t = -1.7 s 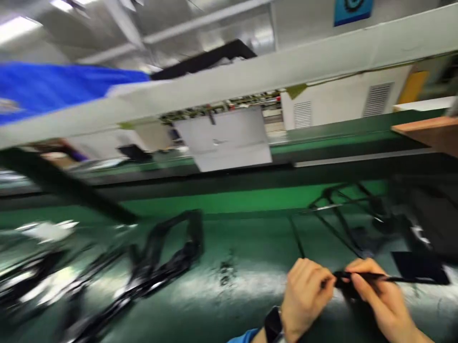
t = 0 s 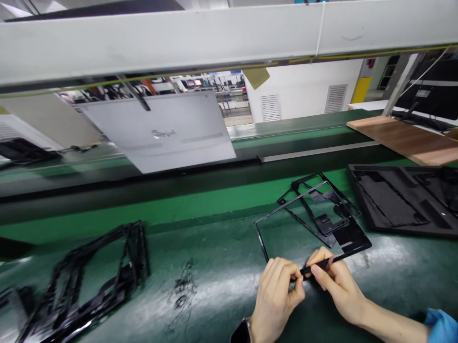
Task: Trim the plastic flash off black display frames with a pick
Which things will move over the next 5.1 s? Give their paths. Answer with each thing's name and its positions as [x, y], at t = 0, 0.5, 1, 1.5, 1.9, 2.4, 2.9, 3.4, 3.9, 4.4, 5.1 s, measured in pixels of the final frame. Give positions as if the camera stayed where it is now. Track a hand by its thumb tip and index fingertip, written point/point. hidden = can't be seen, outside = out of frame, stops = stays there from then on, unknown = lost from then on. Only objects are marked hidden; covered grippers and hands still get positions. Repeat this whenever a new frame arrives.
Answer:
black rectangular display frame: [312, 232] [308, 235] [311, 230] [317, 225] [314, 227] [314, 229] [296, 237] [278, 253] [271, 258] [268, 254] [268, 254]
pink-handled metal pick: [330, 263] [327, 258] [329, 253] [330, 248] [334, 247] [336, 248] [318, 251] [325, 243] [314, 246] [305, 242] [300, 240]
left hand: [293, 273]/[298, 282] [296, 276]/[301, 287] [294, 271]/[301, 278] [287, 268]/[299, 267] [290, 271]/[298, 272] [227, 247]/[231, 242] [291, 303]/[284, 271] [312, 330]/[305, 270] [302, 315]/[298, 257] [302, 308]/[297, 253] [304, 307]/[298, 252]
right hand: [313, 266]/[309, 272] [313, 263]/[308, 272] [314, 257]/[311, 267] [318, 250]/[316, 259] [322, 249]/[317, 256] [323, 250]/[317, 259] [309, 258]/[307, 267] [320, 242]/[320, 262] [303, 254]/[303, 255] [296, 254]/[299, 259] [294, 250]/[297, 256]

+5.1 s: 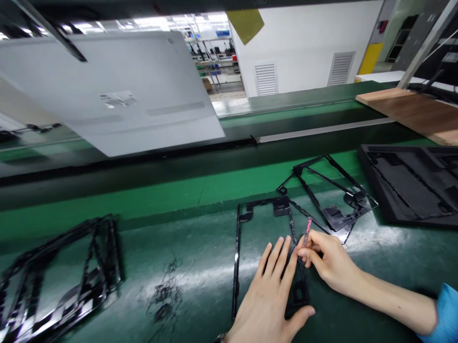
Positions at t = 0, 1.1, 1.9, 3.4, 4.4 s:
black rectangular display frame: [268, 252] [268, 252] [268, 252] [268, 252] [300, 223]
pink-handled metal pick: [306, 235] [301, 234] [301, 234] [298, 237] [335, 222]
right hand: [300, 248]/[303, 255] [300, 249]/[307, 255] [301, 247]/[310, 256] [298, 252]/[309, 258] [327, 229]/[317, 237]

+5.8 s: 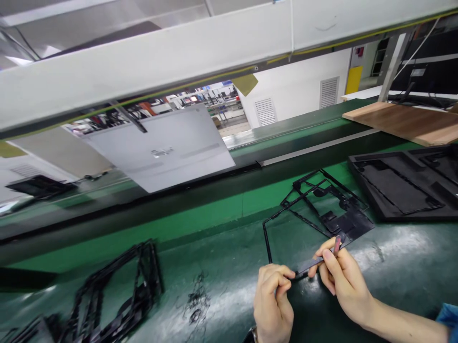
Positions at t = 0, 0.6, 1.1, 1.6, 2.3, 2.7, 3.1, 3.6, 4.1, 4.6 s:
black rectangular display frame: [316, 232] [316, 223] [289, 273] [293, 272] [272, 269] stops
pink-handled metal pick: [336, 246] [340, 240] [313, 243] [313, 243] [315, 254] [304, 254] [301, 257] stops
left hand: [278, 281]/[287, 285] [266, 278]/[274, 294] [221, 255]/[224, 251] [238, 270]/[241, 263] outside/[308, 251] [324, 338]/[305, 247] stops
right hand: [325, 250]/[316, 258] [329, 242]/[322, 252] [309, 250]/[305, 259] [308, 250]/[304, 233] [307, 256]/[310, 269] [301, 264]/[305, 275] [300, 265]/[306, 278] [300, 267]/[307, 279] stops

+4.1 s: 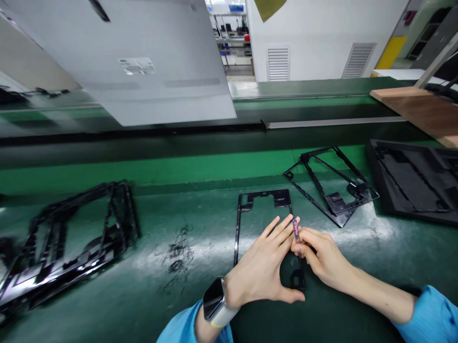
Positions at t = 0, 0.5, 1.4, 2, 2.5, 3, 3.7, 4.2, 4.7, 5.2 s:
black rectangular display frame: [267, 238] [267, 238] [267, 238] [267, 238] [267, 238] [268, 229] [320, 204] [340, 197] [340, 205] [338, 199]
pink-handled metal pick: [296, 233] [297, 233] [298, 235] [299, 234] [297, 234] [318, 213] [326, 222] [336, 249] [328, 257] [332, 244]
right hand: [296, 243]/[303, 256] [297, 243]/[304, 257] [297, 243]/[303, 258] [298, 243]/[305, 258] [296, 244]/[303, 260] [315, 222]/[310, 232] [321, 221]/[313, 230] [315, 243]/[306, 242] [310, 249]/[302, 248] [314, 240]/[307, 240]

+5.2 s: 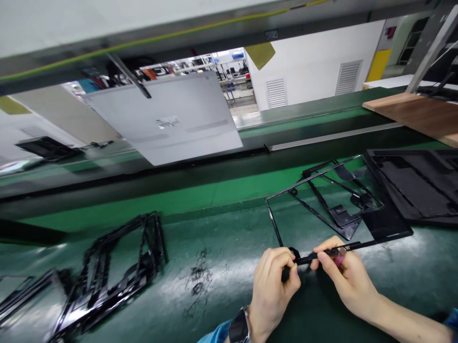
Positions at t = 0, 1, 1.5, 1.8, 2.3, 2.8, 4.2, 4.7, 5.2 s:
black rectangular display frame: [336, 212] [333, 208] [332, 206] [328, 206] [294, 261] [286, 269] [279, 244] stops
pink-handled metal pick: [339, 257] [342, 247] [345, 244] [346, 243] [319, 251] [341, 234] [312, 252] [312, 253] [309, 255]
left hand: [290, 262]/[293, 270] [301, 263]/[299, 252] [280, 260]/[288, 265] [274, 261]/[281, 272] [225, 238]/[227, 247] [335, 340]/[323, 260] [303, 293]/[311, 256] stops
right hand: [320, 254]/[315, 255] [324, 244]/[319, 244] [330, 241]/[324, 244] [331, 241]/[325, 247] [310, 252]/[320, 271] [332, 231]/[336, 254] [312, 261]/[315, 270] stops

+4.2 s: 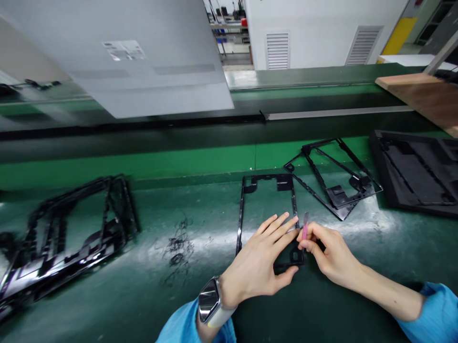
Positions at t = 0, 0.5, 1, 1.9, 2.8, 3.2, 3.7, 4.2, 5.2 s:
black rectangular display frame: [269, 220] [269, 220] [269, 220] [269, 220] [268, 215] [281, 207] [335, 189] [368, 196] [352, 193]
pink-handled metal pick: [305, 231] [304, 231] [301, 233] [301, 235] [319, 215] [313, 231] [329, 234] [329, 254] [331, 242]
left hand: [290, 267]/[303, 234] [290, 266]/[303, 233] [290, 267]/[303, 235] [290, 267]/[303, 235] [294, 256]/[301, 246] [284, 260]/[303, 254] [288, 247]/[294, 253] [288, 245]/[291, 254] [282, 242]/[283, 253]
right hand: [304, 239]/[306, 248] [304, 238]/[305, 247] [304, 240]/[306, 249] [304, 242]/[306, 252] [311, 224]/[311, 228] [312, 221]/[303, 231] [314, 235]/[308, 242] [311, 248]/[305, 249] [317, 238]/[309, 243]

